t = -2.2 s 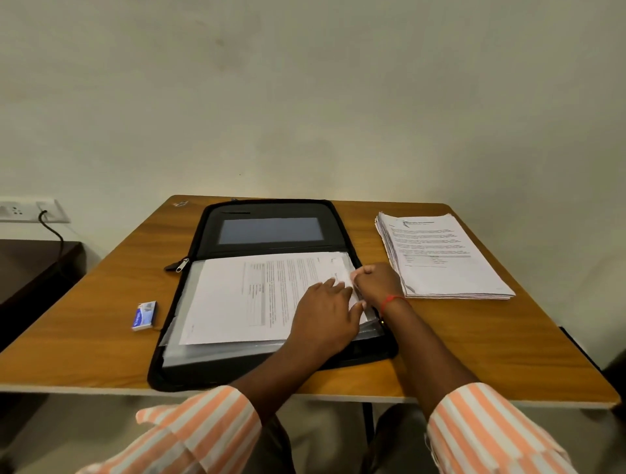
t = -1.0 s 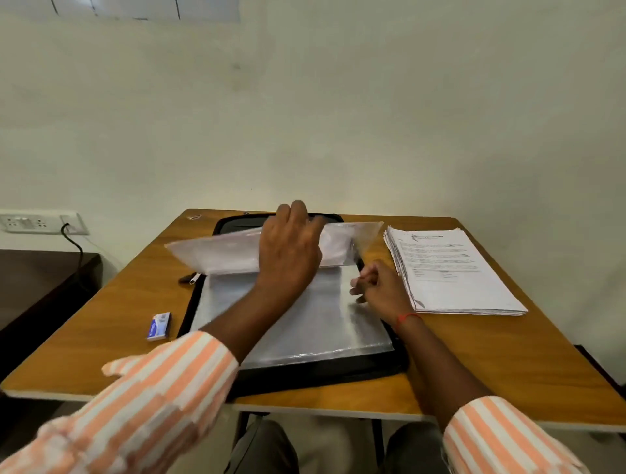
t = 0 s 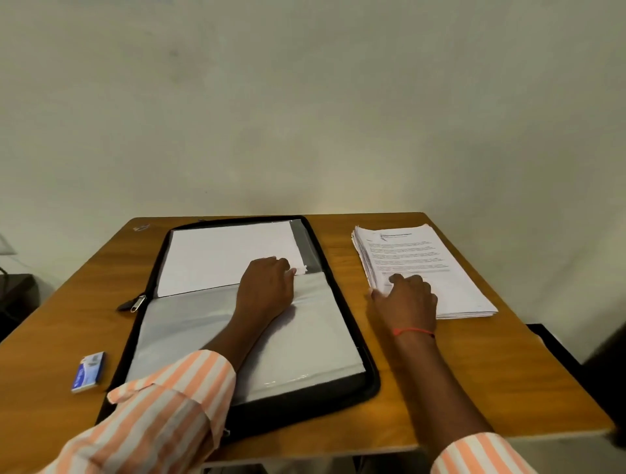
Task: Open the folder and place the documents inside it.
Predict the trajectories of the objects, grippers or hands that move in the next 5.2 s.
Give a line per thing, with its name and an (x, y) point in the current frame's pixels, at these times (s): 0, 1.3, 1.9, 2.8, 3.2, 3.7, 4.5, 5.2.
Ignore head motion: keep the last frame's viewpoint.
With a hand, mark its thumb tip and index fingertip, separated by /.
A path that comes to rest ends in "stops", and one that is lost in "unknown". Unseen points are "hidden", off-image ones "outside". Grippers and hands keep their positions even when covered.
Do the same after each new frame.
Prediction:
clear plastic sleeve: (259, 342) (259, 342) (259, 342) (259, 342) (259, 342) (259, 342) (259, 342) (231, 370)
bundle of printed documents: (419, 267) (437, 291) (441, 292) (407, 269) (353, 227) (319, 236) (413, 261) (427, 278)
left hand: (288, 271)/(282, 280) (384, 270)/(373, 268) (372, 256)/(365, 257) (356, 220)/(355, 213) (289, 187)/(282, 176) (269, 221)/(268, 219) (293, 259)/(288, 266) (304, 290)/(303, 295)
right hand: (374, 288)/(393, 280) (406, 326)/(407, 320) (403, 327)/(402, 322) (437, 284)/(453, 266) (392, 239)/(394, 224) (352, 251)/(352, 242) (446, 287)/(450, 276) (458, 309)/(464, 295)

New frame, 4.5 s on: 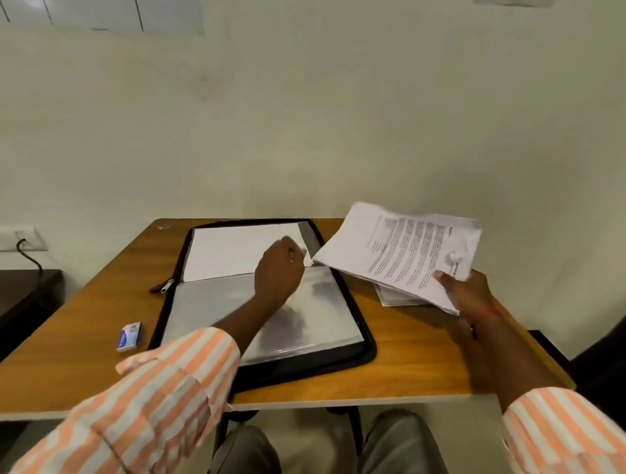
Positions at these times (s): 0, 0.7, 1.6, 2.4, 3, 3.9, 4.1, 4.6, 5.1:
clear plastic sleeve: (274, 321) (254, 316) (271, 321) (286, 317) (278, 317) (256, 311) (256, 314) (253, 314) (250, 316)
bundle of printed documents: (406, 252) (419, 267) (405, 291) (398, 280) (396, 286) (289, 308) (260, 312) (251, 314) (246, 313)
left hand: (303, 249)/(298, 255) (311, 277)/(311, 283) (322, 267)/(324, 266) (313, 246)/(321, 248) (320, 273)/(326, 264) (324, 294)/(320, 278) (319, 295)/(315, 283) (332, 326)/(324, 305) (330, 334)/(326, 311)
right hand: (435, 275)/(439, 267) (446, 295)/(452, 283) (445, 305)/(442, 288) (452, 299)/(440, 291) (433, 282)/(429, 282) (353, 285)/(350, 283) (343, 290)/(331, 295) (349, 295)/(328, 290) (351, 294)/(328, 292)

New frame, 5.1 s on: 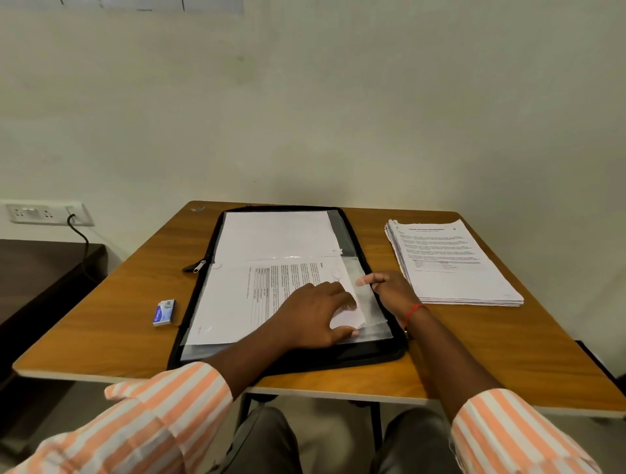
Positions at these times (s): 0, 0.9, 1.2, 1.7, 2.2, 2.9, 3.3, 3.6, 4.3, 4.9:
clear plastic sleeve: (279, 301) (275, 274) (278, 255) (282, 231) stops
bundle of printed documents: (274, 298) (270, 275) (273, 255) (277, 231) stops
bundle of printed documents: (451, 261) (451, 261) (451, 261) (451, 261) (451, 261) (453, 256) (453, 257) (453, 258) (456, 260) (464, 275)
left hand: (359, 326)/(355, 302) (342, 263)/(343, 251) (355, 281)/(361, 268) (295, 269)/(286, 251) (307, 276)/(303, 269) (365, 295)/(363, 293) (367, 298)/(363, 295) (365, 298)/(363, 296) (365, 299)/(363, 296) (417, 282)/(409, 281)
right hand: (381, 287)/(357, 283) (348, 281)/(348, 291) unknown

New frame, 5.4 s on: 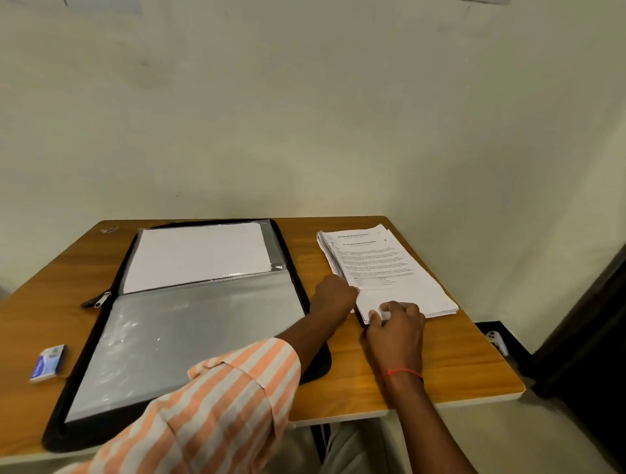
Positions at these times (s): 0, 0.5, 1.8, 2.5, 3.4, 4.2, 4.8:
bundle of printed documents: (387, 276) (366, 254) (308, 244) (297, 308) (380, 268) (386, 298) (359, 300)
left hand: (357, 287)/(352, 290) (307, 262)/(307, 263) (250, 246)/(262, 245) (276, 243)/(279, 253) (272, 287)/(274, 293) (279, 293)/(281, 294) (299, 293)/(279, 292)
right hand: (373, 309)/(384, 305) (390, 283)/(421, 279) (332, 274)/(340, 261) (350, 275)/(339, 264) (408, 296)/(416, 284) (427, 310)/(428, 300) (397, 317)/(398, 296)

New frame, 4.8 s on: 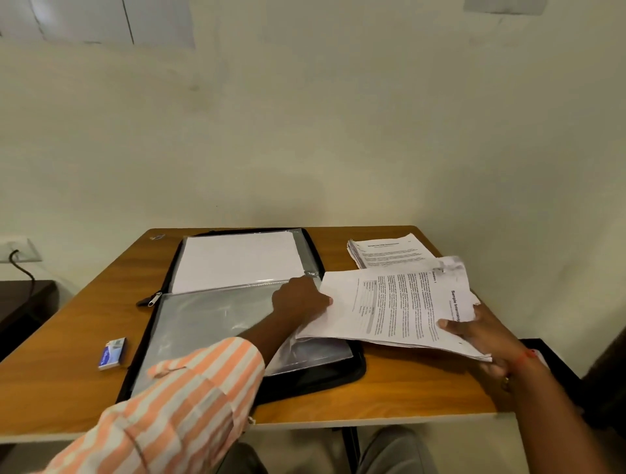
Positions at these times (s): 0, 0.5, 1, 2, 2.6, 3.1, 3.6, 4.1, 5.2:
clear plastic sleeve: (235, 324) (269, 337) (273, 331) (236, 333) (239, 334) (234, 331) (235, 331) (239, 282) (241, 258)
bundle of printed documents: (393, 306) (392, 301) (386, 294) (376, 301) (293, 318) (240, 330) (231, 329) (234, 284) (236, 258)
left hand: (333, 298)/(313, 297) (303, 271)/(305, 275) (302, 262)/(304, 266) (314, 319)/(316, 305) (323, 333)/(318, 314) (329, 343)/(312, 328) (312, 318)/(308, 322) (318, 318)/(313, 304) (283, 297)/(276, 295)
right hand: (432, 324)/(432, 304) (435, 320)/(431, 311) (442, 315)/(437, 318) (425, 298)/(424, 285) (360, 296)/(355, 293) (320, 300)/(317, 305) (340, 299)/(325, 284) (307, 267)/(308, 264) (328, 280)/(325, 271)

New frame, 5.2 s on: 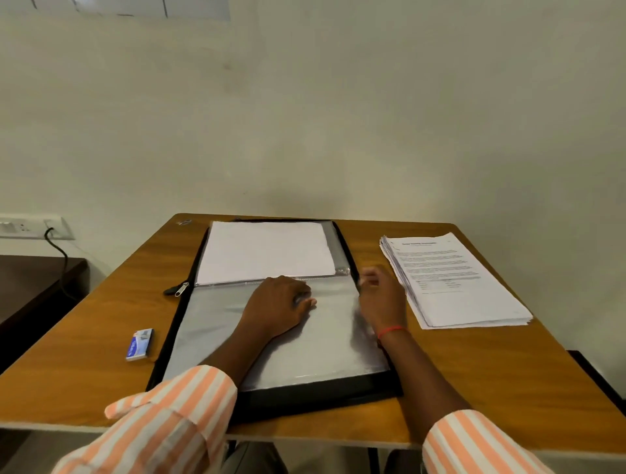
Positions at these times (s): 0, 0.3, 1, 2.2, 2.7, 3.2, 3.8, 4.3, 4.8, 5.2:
bundle of printed documents: (452, 279) (461, 280) (467, 284) (479, 315) (504, 297) (498, 285) (465, 245) (414, 252) (366, 311) (414, 290)
left hand: (314, 298)/(306, 294) (315, 298)/(309, 291) (315, 298)/(310, 291) (391, 271)/(387, 277) (407, 275)/(407, 266) (403, 256)/(413, 257) (372, 232)/(378, 218) (335, 240)/(334, 233) (331, 242)/(333, 246) (308, 248)/(310, 244)
right hand: (364, 282)/(360, 272) (419, 292)/(431, 289) (423, 301)/(428, 299) (432, 320)/(442, 317) (449, 319)/(461, 316) (441, 319)/(440, 313) (459, 285)/(490, 274) (400, 271)/(407, 258) (459, 226)/(432, 236) (457, 298)/(457, 289)

